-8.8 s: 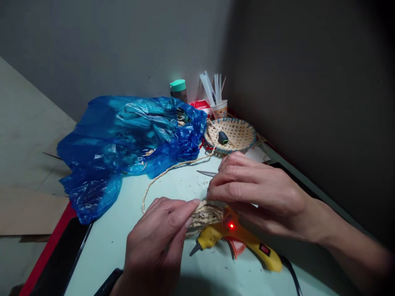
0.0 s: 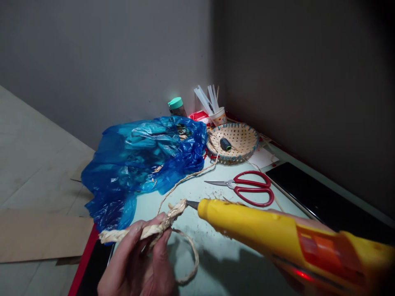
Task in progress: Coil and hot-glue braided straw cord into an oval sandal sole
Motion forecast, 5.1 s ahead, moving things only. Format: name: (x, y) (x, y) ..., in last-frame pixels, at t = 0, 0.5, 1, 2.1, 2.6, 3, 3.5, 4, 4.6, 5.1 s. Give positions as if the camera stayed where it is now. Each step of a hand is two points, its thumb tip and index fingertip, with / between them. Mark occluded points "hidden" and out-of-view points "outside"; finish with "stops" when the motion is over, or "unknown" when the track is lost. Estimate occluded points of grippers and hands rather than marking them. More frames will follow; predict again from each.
coiled braided straw sole: (162, 224) (163, 224) (163, 219) (183, 228) (194, 231) (198, 231) (195, 249) (203, 251) (206, 252) (209, 252)
yellow hot glue gun: hidden hidden (262, 199) hidden (242, 234) stops
left hand: (163, 230)/(142, 219) (165, 227)/(147, 221) (156, 217)/(123, 209) (175, 220)/(167, 206) (187, 225)/(184, 211) (189, 227)/(188, 214) (185, 227)/(192, 223) (191, 228)/(194, 227) (194, 233)/(197, 222) (194, 236)/(207, 225)

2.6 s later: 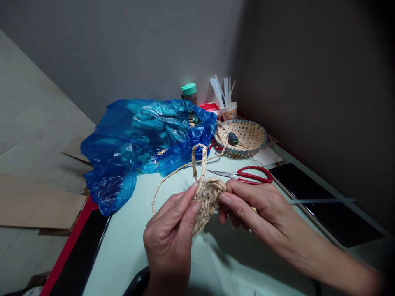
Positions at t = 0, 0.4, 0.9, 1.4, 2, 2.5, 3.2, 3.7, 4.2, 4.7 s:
coiled braided straw sole: (205, 206) (210, 206) (205, 222) (212, 224) (214, 226) (218, 226) (215, 232) (219, 233) (213, 221) (210, 215)
left hand: (196, 201)/(198, 186) (199, 203)/(203, 189) (194, 203)/(204, 198) (201, 204)/(205, 202) (202, 209)/(208, 199) (203, 212)/(221, 200) (209, 210)/(212, 194) (215, 215)/(222, 203) (210, 210)/(216, 198) (205, 208)/(212, 195)
right hand: (221, 195)/(227, 223) (226, 196)/(233, 223) (222, 204)/(232, 228) (226, 211)/(241, 231) (224, 215)/(240, 232) (227, 218)/(244, 235) (220, 212)/(238, 231) (250, 186)/(234, 177) (244, 191)/(230, 202) (239, 199)/(230, 209)

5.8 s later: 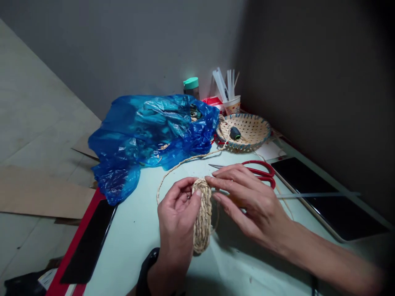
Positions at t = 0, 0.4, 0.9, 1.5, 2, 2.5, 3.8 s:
coiled braided straw sole: (202, 216) (205, 216) (200, 221) (200, 223) (215, 207) (225, 206) (186, 193)
red-handled scissors: (250, 171) (250, 171) (250, 171) (250, 171) (250, 171) (250, 171) (240, 169)
left hand: (202, 188)/(196, 181) (201, 186)/(202, 182) (198, 186)/(199, 186) (198, 187)/(198, 187) (187, 174)/(199, 170) (222, 195)/(219, 191) (179, 185)/(175, 172)
right hand: (218, 194)/(207, 185) (216, 196)/(209, 184) (211, 204)/(201, 190) (211, 204)/(200, 194) (229, 174)/(217, 172) (233, 165)/(222, 159) (249, 169)/(248, 168)

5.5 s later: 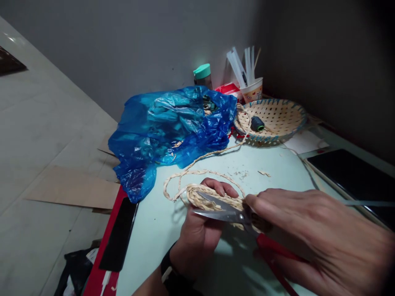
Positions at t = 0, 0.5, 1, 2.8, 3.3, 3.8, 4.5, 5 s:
coiled braided straw sole: (215, 202) (214, 202) (223, 202) (242, 210) (242, 206) (245, 204) (243, 199) (244, 202)
red-handled scissors: hidden hidden (258, 223) (300, 228) (301, 238) (300, 231) (290, 223) (311, 210)
left hand: (217, 191)/(223, 197) (218, 191)/(221, 198) (229, 204)/(227, 183) (232, 221)/(224, 180) (253, 226)/(227, 186) (259, 224)/(233, 186) (248, 210)/(230, 185) (245, 207)/(230, 184)

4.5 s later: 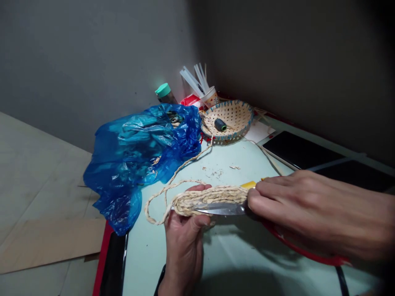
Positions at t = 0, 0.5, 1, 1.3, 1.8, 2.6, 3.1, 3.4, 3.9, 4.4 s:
coiled braided straw sole: (209, 200) (211, 203) (186, 215) (177, 223) (184, 204) (219, 212) (229, 181) (226, 205) (203, 216) (202, 211)
red-handled scissors: (249, 210) (259, 193) (244, 150) (232, 156) (247, 151) stops
left hand: (211, 210)/(199, 190) (211, 208)/(200, 189) (162, 199)/(181, 184) (154, 197)/(182, 184) (194, 200)/(183, 187) (181, 193)/(179, 198) (188, 198)/(193, 196) (198, 202)/(199, 195) (193, 199)/(195, 190) (188, 195)/(188, 177)
right hand: (265, 206)/(273, 223) (269, 191)/(281, 199) (247, 157)/(248, 151) (236, 163)/(238, 160) (205, 189)/(211, 188) (213, 185)/(220, 187) (228, 151)/(226, 160) (222, 175)/(220, 181) (211, 213)/(218, 215) (215, 183)/(210, 184)

